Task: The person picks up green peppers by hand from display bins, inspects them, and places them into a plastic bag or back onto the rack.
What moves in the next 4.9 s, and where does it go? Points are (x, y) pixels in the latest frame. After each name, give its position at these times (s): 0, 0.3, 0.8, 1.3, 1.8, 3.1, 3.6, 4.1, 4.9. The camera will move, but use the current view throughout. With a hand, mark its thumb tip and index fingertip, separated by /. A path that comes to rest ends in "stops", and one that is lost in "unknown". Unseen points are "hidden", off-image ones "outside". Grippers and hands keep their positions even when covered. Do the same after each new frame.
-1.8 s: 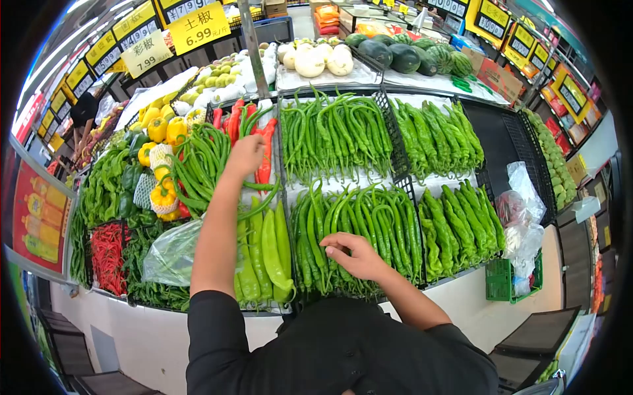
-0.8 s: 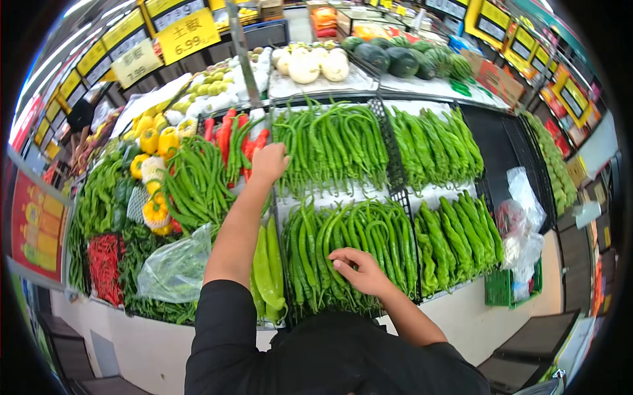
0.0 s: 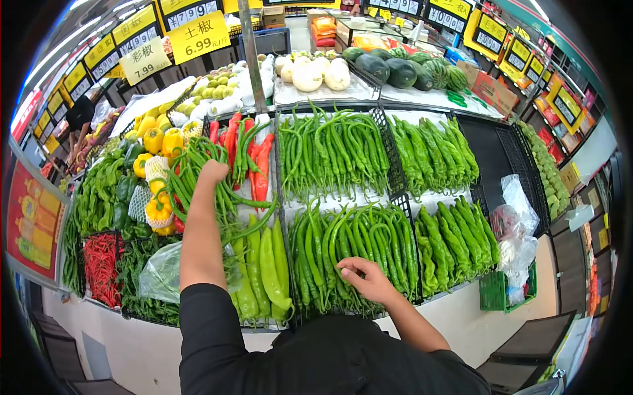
bunch of long green peppers: (241, 150) (241, 150) (246, 138) (221, 124) (216, 203) (219, 292) (227, 293) (225, 297) (247, 300)
long green pepper: hidden hidden hidden hidden hidden hidden hidden (241, 288) (317, 137)
left hand: (222, 166)/(218, 171) (229, 163)/(221, 165) (249, 160)/(235, 151) (226, 135)/(220, 132) (226, 188)/(216, 180) (243, 287)/(242, 269) (248, 292)/(245, 272) (253, 304)/(248, 282) (263, 307)/(252, 297)
right hand: (343, 273)/(340, 268) (339, 267)/(335, 262) (340, 264)/(336, 258) (336, 268)/(332, 262) (329, 281)/(325, 274) (257, 289)/(252, 275) (263, 304)/(261, 285) (249, 312)/(252, 301) (309, 149)/(317, 149)

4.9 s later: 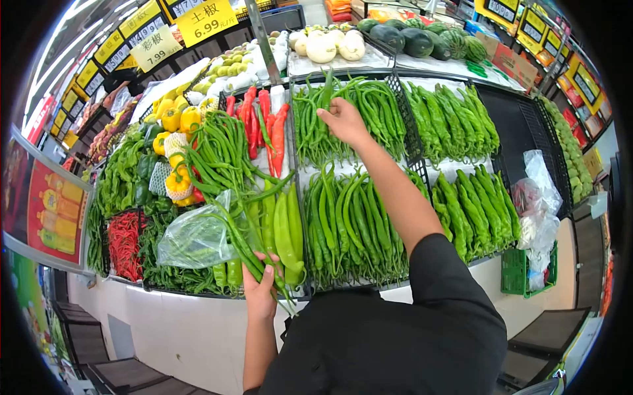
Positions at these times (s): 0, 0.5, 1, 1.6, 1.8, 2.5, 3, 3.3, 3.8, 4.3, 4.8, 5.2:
bunch of long green peppers: (247, 252) (258, 242) (261, 236) (265, 241) (271, 236) (259, 221) (249, 222) (256, 215) (258, 219) (276, 217) (254, 220) (258, 221)
long green pepper: (325, 101) (302, 115) (303, 113) (299, 120) (299, 120) (299, 120) hidden hidden hidden hidden hidden hidden
long slender green pepper: hidden hidden hidden hidden (275, 235) (307, 165) (305, 105) (305, 113) (296, 113) (296, 113) hidden hidden
long straight green pepper: hidden hidden hidden hidden hidden hidden hidden hidden hidden (281, 200) (314, 114) (310, 104)
left hand: (271, 266)/(261, 256) (280, 268)/(271, 257) (283, 265)/(275, 254) (286, 266)/(280, 254) (297, 263)/(290, 252) (281, 245)/(277, 236) (270, 243)/(266, 235) (275, 240)/(271, 232) (275, 243)/(273, 231) (291, 240)/(285, 220) (275, 243)/(262, 217) (277, 247)/(271, 228)
right hand: (318, 112)/(327, 112) (295, 132)/(304, 127) (299, 131)/(302, 129) (304, 156)/(305, 149) (302, 208)/(301, 212) (297, 198)/(295, 195) (301, 114)/(312, 114) (304, 126)/(308, 116) (295, 134)/(298, 122) (287, 235)/(291, 228) (311, 134)/(314, 133) (305, 109)/(312, 98)

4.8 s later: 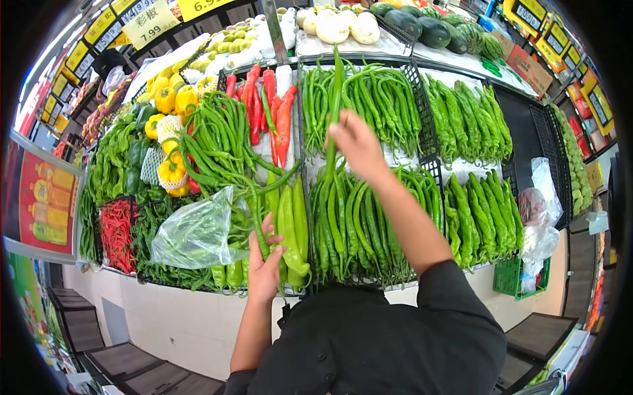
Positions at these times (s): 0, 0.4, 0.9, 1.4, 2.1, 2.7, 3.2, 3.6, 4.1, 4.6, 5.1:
bunch of long green peppers: (259, 225) (263, 225) (267, 227) (283, 219) (303, 191) (333, 98) (332, 98) hidden hidden hidden hidden
long straight green pepper: (335, 107) (321, 89) (320, 96) (323, 99) (323, 99) hidden hidden hidden hidden hidden hidden
curved green pepper: hidden hidden hidden hidden hidden hidden hidden hidden (190, 161) (183, 212) (167, 244)
left hand: (282, 250)/(268, 220) (284, 252)/(277, 230) (286, 252)/(281, 231) (299, 245)/(298, 239) (298, 230)/(300, 216) (293, 245)/(291, 232) (295, 247)/(293, 234) (203, 175)/(207, 166) (218, 162)/(219, 149) (161, 239)/(176, 225) (183, 276)/(183, 267)
right hand: (329, 129)/(331, 128) (316, 94)/(324, 83) (317, 111)/(318, 95) (305, 226)/(299, 215) (309, 228)/(316, 225) (326, 117)/(335, 109) (330, 125)/(338, 111) (357, 162)/(358, 144) (359, 187)/(356, 169) (278, 139)/(273, 125) (268, 124)/(267, 123)

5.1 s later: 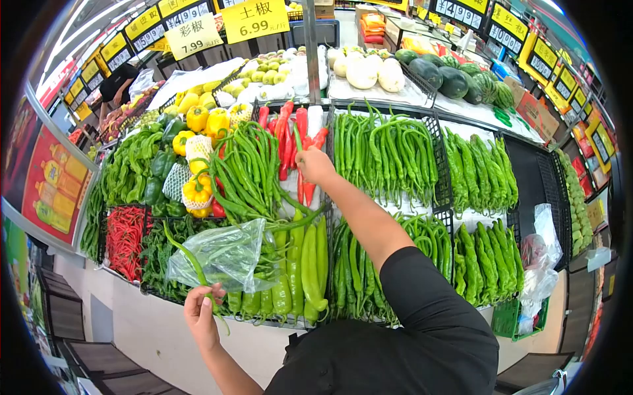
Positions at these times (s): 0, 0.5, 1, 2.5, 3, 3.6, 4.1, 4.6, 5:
curved green pepper: (195, 265) (216, 269) (226, 270) (353, 212) (373, 144) (374, 144) (366, 144) (375, 144) (375, 144)
tapered green pepper: (298, 140) (374, 127) (369, 145) (391, 154) hidden hidden hidden hidden hidden
left hand: (208, 299)/(208, 289) (224, 298)/(223, 286) (232, 304)/(232, 293) (347, 271)/(350, 244) (309, 289)/(308, 271) (312, 289)/(313, 273) (292, 287)/(297, 275) (219, 199)/(210, 196) (231, 172)/(214, 180)
right hand: (301, 163)/(299, 162) (382, 154)/(387, 139) (370, 170)/(375, 159) (345, 275)/(348, 276) (369, 164)/(370, 167) (362, 171)/(368, 171) (362, 172)/(371, 173) (400, 204)/(400, 199) (427, 231)/(425, 224)

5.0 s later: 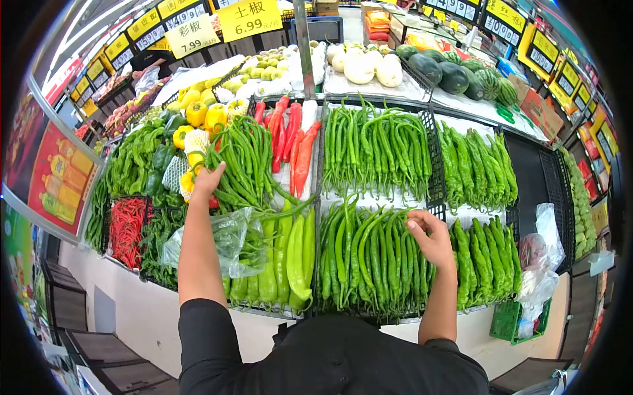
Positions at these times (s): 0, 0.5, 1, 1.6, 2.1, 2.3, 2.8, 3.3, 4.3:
bunch of green peppers: hidden hidden hidden (215, 166) (210, 184) (204, 182) (192, 158) (128, 147) (300, 318)
left hand: (224, 164)/(209, 172) (193, 182)/(194, 187) (205, 196)/(213, 172) (214, 191)/(225, 179) (217, 212)/(220, 192) (215, 213)/(218, 194) (201, 175)/(197, 160) (136, 142)/(139, 144) (299, 341)/(291, 319)
right hand: (410, 223)/(410, 216) (392, 224)/(390, 215) (378, 232)/(376, 221) (375, 239)/(373, 230) (367, 241)/(367, 231) (366, 242)/(365, 232) (368, 245)/(366, 237) (365, 251)/(364, 243) (334, 327)/(323, 309)

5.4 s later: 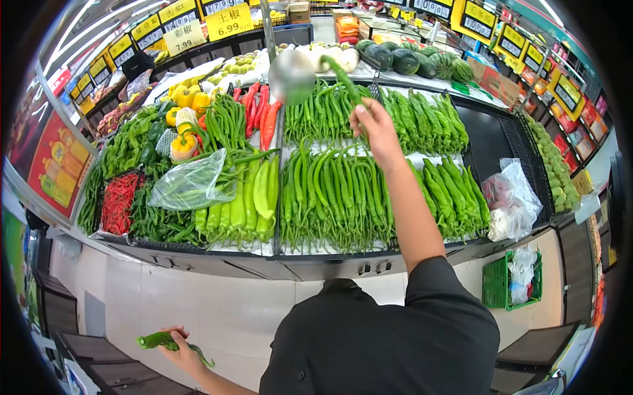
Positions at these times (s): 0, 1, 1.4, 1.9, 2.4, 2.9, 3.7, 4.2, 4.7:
bunch of green peppers: (166, 341) (226, 259) (258, 234) (307, 209) (295, 182) (282, 207) (281, 218) (284, 218) (290, 214)
wrinkled green pepper: (348, 87) (336, 103) (339, 100) (356, 94) hidden hidden hidden hidden hidden
thick green pepper: (154, 340) (212, 267) (253, 240) (329, 201) (352, 98) (333, 91) (327, 98) (323, 96) (324, 92)
left hand: (172, 331)/(166, 327) (236, 258)/(234, 264) (270, 235)/(263, 233) (320, 217)/(315, 207) (297, 178)/(291, 174) (287, 201)/(283, 204) (287, 213)/(283, 213) (289, 214)/(288, 213) (294, 211)/(294, 209)
right hand: (357, 107)/(352, 105) (329, 120)/(335, 118) (332, 111)/(336, 109) (350, 198)/(345, 192) (370, 111)/(361, 105) (334, 108)/(342, 98) (333, 118)/(337, 104) (328, 118)/(334, 107) (331, 115)/(336, 102)

